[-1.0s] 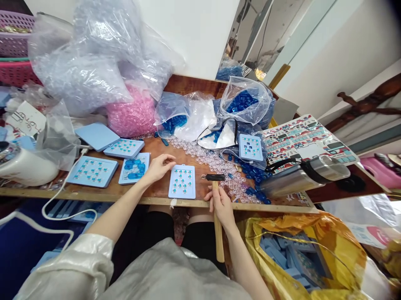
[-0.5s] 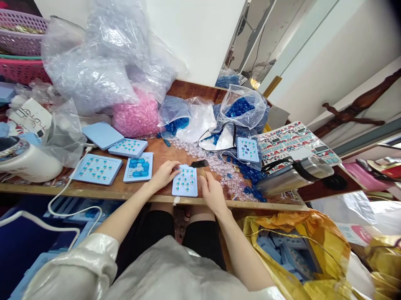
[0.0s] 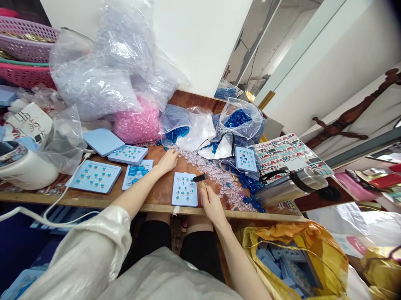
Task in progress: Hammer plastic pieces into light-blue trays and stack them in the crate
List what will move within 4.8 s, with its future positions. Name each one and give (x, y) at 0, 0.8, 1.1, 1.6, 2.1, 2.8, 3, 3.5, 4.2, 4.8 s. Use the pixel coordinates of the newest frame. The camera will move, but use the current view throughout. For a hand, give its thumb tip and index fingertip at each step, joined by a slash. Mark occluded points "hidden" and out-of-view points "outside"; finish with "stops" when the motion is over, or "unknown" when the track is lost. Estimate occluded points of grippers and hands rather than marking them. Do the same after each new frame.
wooden-handled hammer: (203, 190) (204, 189) (199, 183) (211, 189) (208, 189) (207, 192) (208, 192) (209, 192) (214, 196) (205, 188)
small clear pink plastic piece: (177, 153) (187, 176) (187, 177) hidden hidden hidden hidden hidden hidden hidden
small clear pink plastic piece: hidden hidden hidden (187, 163) (190, 178) hidden hidden hidden hidden hidden
small clear pink plastic piece: hidden hidden hidden hidden hidden hidden (184, 163) (177, 165) (194, 178) (193, 179)
left hand: (176, 159)/(180, 157) (185, 180)/(187, 175) (185, 178)/(187, 171) (188, 165)/(189, 164) (190, 181)/(190, 179) (189, 162)/(190, 163) (184, 165)/(183, 166) (178, 167)/(178, 167) (195, 178)/(195, 178) (194, 182)/(194, 179)
right hand: (203, 191)/(200, 192) (202, 187)/(199, 189) (196, 183)/(196, 185) (209, 189)/(206, 190) (205, 188)/(202, 189) (206, 192)/(202, 194) (206, 190)/(203, 191) (207, 191)/(206, 192) (212, 196)/(209, 196) (203, 188)/(203, 188)

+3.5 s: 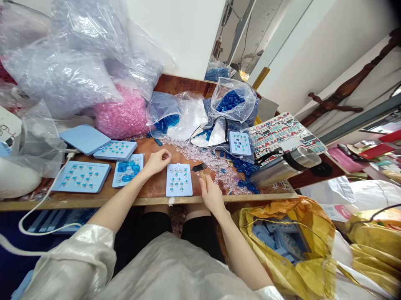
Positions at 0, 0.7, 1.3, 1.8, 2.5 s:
small clear pink plastic piece: (169, 157) (187, 167) (186, 169) hidden hidden
small clear pink plastic piece: hidden hidden hidden (177, 153) (187, 171)
left hand: (170, 158)/(171, 158) (188, 168)/(189, 168) (187, 172)/(188, 169) (176, 159)/(180, 154) (188, 176)/(188, 174)

